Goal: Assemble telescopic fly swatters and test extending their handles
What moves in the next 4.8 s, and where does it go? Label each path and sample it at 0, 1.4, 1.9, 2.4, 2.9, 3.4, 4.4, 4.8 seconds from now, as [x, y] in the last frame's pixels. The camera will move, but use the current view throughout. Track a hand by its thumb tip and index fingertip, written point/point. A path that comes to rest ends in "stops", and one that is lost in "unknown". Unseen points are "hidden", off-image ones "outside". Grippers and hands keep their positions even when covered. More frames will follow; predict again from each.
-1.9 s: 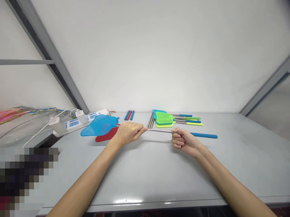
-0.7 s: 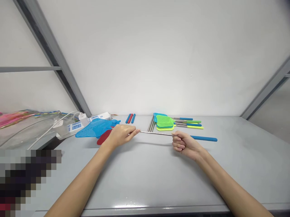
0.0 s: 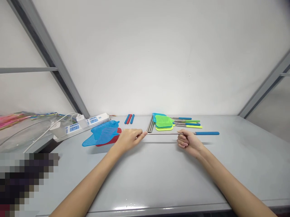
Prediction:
blue telescopic fly swatter: [151, 133] [138, 138] [134, 138] [129, 140] [130, 134] stops
left hand: [145, 134]/[138, 140] [155, 142]/[153, 142] [158, 146]/[164, 143] [159, 144]/[154, 147] [159, 141]/[153, 143] [157, 139]/[150, 142] [149, 136]/[142, 141] [148, 136]/[141, 140]
right hand: [178, 132]/[188, 139] [170, 137]/[175, 148] [167, 138]/[171, 149] [164, 142]/[172, 153] [165, 140]/[174, 151] [165, 140]/[175, 151] [166, 137]/[176, 147] [168, 136]/[177, 145]

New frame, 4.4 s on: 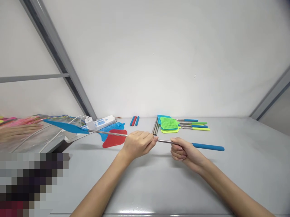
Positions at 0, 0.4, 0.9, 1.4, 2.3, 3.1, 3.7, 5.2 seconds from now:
blue telescopic fly swatter: [134, 137] [136, 138] [128, 137] [124, 140] [131, 146] [134, 144] [131, 141] [121, 143]
left hand: [155, 138]/[148, 143] [153, 138]/[147, 142] [153, 140]/[148, 142] [158, 144]/[151, 145] [165, 148]/[161, 151] [164, 149]/[164, 148] [163, 148]/[163, 144] [162, 147]/[153, 149]
right hand: [172, 140]/[183, 150] [174, 139]/[184, 148] [173, 139]/[181, 150] [174, 139]/[177, 153] [173, 145]/[176, 157] [172, 146]/[178, 157] [173, 141]/[180, 154] [172, 142]/[171, 152]

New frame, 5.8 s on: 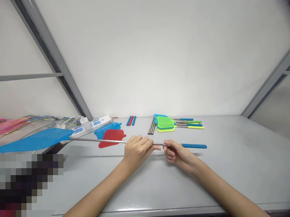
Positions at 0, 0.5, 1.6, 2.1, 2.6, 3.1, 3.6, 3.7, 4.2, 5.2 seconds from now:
blue telescopic fly swatter: [119, 142] [119, 140] [127, 137] [123, 133] [118, 150] [114, 152] [123, 147] [124, 148] [125, 152] [123, 148]
left hand: [156, 146]/[149, 147] [156, 145]/[154, 143] [155, 144]/[160, 140] [158, 146]/[160, 160] [160, 143]/[163, 160] [162, 146]/[164, 165] [163, 148]/[172, 172] [161, 146]/[172, 174] [164, 152]/[170, 173] [160, 151]/[156, 166]
right hand: [167, 141]/[166, 150] [167, 141]/[167, 149] [169, 139]/[165, 146] [170, 138]/[167, 146] [165, 145]/[167, 156] [164, 147]/[173, 158] [170, 153]/[179, 162] [170, 155]/[179, 163] [173, 159]/[184, 169] [173, 156]/[184, 166]

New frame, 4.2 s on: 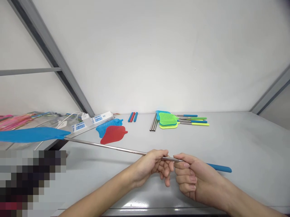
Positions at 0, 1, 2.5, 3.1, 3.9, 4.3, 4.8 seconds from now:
blue telescopic fly swatter: [126, 150] [124, 146] [115, 148] [114, 145] [119, 134] [116, 129] [121, 130]
left hand: [167, 150]/[173, 173] [162, 149]/[159, 165] [148, 146]/[136, 159] [147, 141]/[138, 154] [165, 134]/[160, 148] [164, 132]/[164, 144] [164, 131]/[163, 142]
right hand: [176, 158]/[188, 168] [176, 155]/[188, 165] [176, 149]/[186, 157] [173, 144]/[181, 153] [168, 135]/[171, 148] [167, 132]/[174, 143] [170, 132]/[178, 142]

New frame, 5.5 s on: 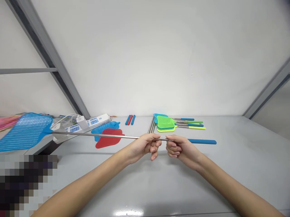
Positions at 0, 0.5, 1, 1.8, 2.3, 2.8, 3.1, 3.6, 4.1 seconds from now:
blue telescopic fly swatter: [116, 136] [116, 138] [115, 139] [120, 141] [119, 139] [118, 137] [117, 136] [120, 135] [116, 136]
left hand: [159, 136]/[158, 147] [158, 136]/[157, 149] [158, 137]/[156, 151] [156, 139]/[154, 152] [152, 137]/[149, 150] stops

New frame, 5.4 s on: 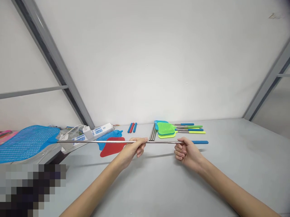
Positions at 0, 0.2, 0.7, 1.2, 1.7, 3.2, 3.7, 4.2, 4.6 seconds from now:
blue telescopic fly swatter: [116, 142] [117, 140] [119, 142] [121, 142] [122, 139] [122, 138] [119, 137] stops
left hand: [147, 139]/[140, 150] [147, 137]/[141, 150] [146, 139]/[138, 151] [146, 139]/[139, 150] [144, 138]/[133, 146] [132, 136]/[120, 143] [131, 135]/[120, 142] [133, 135]/[121, 144] [132, 134]/[123, 144]
right hand: [178, 139]/[184, 148] [178, 140]/[184, 149] [176, 140]/[180, 151] [175, 141]/[182, 151] [177, 138]/[186, 146] [180, 136]/[190, 142] [177, 137]/[187, 145] [179, 135]/[187, 146] [180, 135]/[183, 145]

